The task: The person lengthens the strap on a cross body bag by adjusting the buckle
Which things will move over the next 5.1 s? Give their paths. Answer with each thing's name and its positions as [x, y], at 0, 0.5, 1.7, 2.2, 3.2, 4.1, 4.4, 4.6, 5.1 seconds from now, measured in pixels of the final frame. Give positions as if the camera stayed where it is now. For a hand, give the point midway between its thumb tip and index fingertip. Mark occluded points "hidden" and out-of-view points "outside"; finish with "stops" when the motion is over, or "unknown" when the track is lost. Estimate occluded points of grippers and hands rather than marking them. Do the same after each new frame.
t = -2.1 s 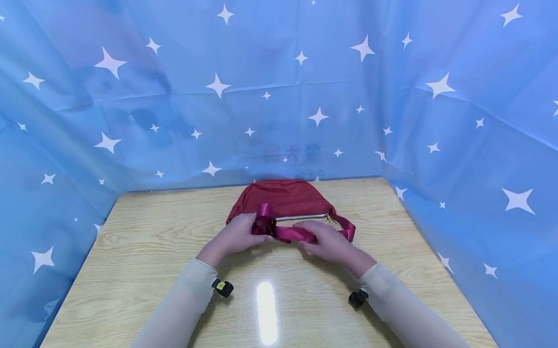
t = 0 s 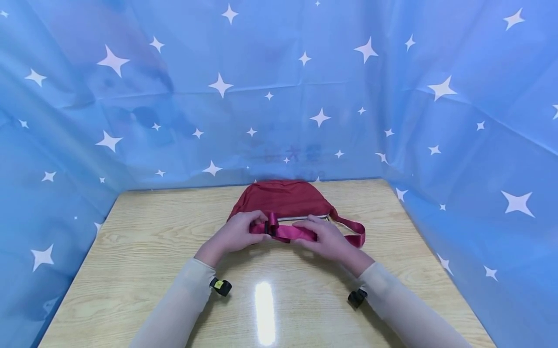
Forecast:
left hand: [275, 231] [273, 230] [272, 230] [276, 230] [264, 228] [271, 225] [263, 226] [260, 229] [265, 226]
right hand: [301, 234] [310, 235] [313, 237] [276, 230] [281, 228] [277, 228] [280, 225] stops

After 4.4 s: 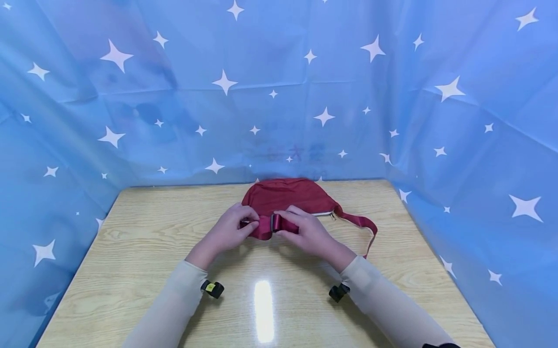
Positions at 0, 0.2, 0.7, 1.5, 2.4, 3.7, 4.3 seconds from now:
left hand: [264, 225] [262, 228] [267, 226] [276, 226] [265, 226] [266, 226] [273, 226]

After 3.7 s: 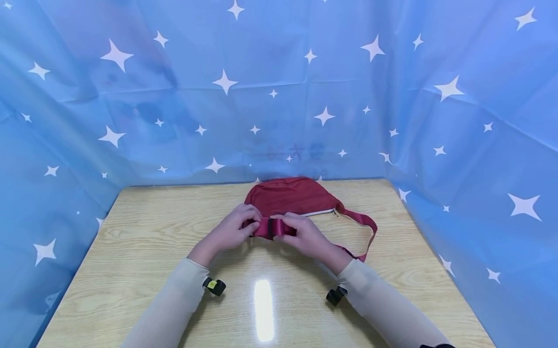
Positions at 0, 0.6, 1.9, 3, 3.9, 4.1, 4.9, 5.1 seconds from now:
left hand: [266, 226] [273, 225] [278, 227] [274, 227] stops
right hand: [279, 230] [278, 232] [280, 223] [284, 223] [293, 223] [296, 221] [282, 222] [285, 221]

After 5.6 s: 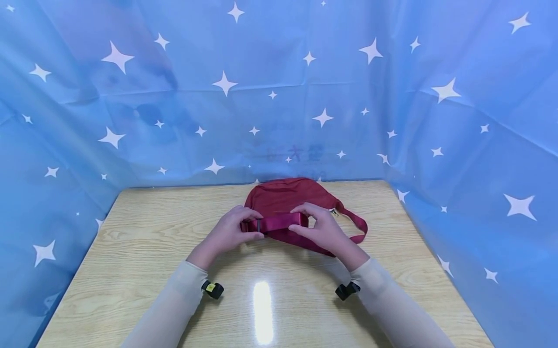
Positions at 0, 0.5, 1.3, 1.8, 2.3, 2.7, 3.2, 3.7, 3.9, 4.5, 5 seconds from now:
right hand: [297, 222] [300, 222] [315, 245] [312, 247] [331, 238] [322, 234] [301, 228] [312, 229] [318, 229] [323, 228] [295, 231]

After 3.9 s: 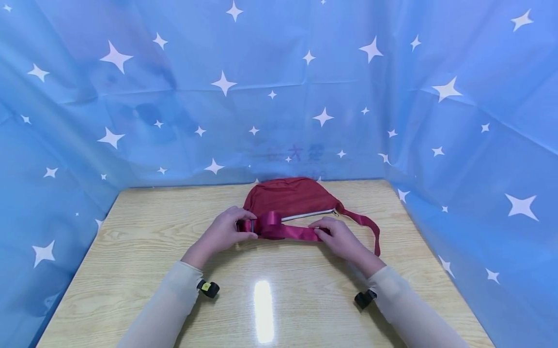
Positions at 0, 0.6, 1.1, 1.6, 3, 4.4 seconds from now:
right hand: [319, 230] [323, 229] [295, 231] [293, 231] [307, 234] [297, 227]

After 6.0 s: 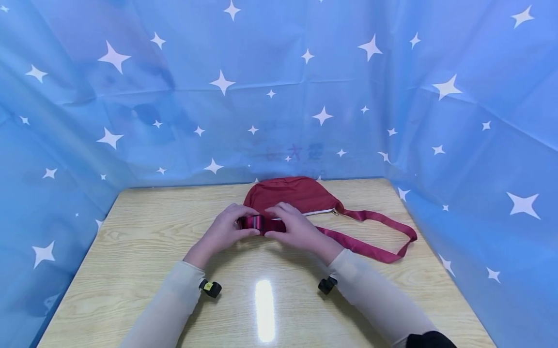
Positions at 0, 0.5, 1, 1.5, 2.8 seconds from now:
left hand: [265, 224] [263, 224] [257, 224] [255, 224] [237, 224]
right hand: [273, 224] [268, 225] [267, 224] [268, 223] [288, 224]

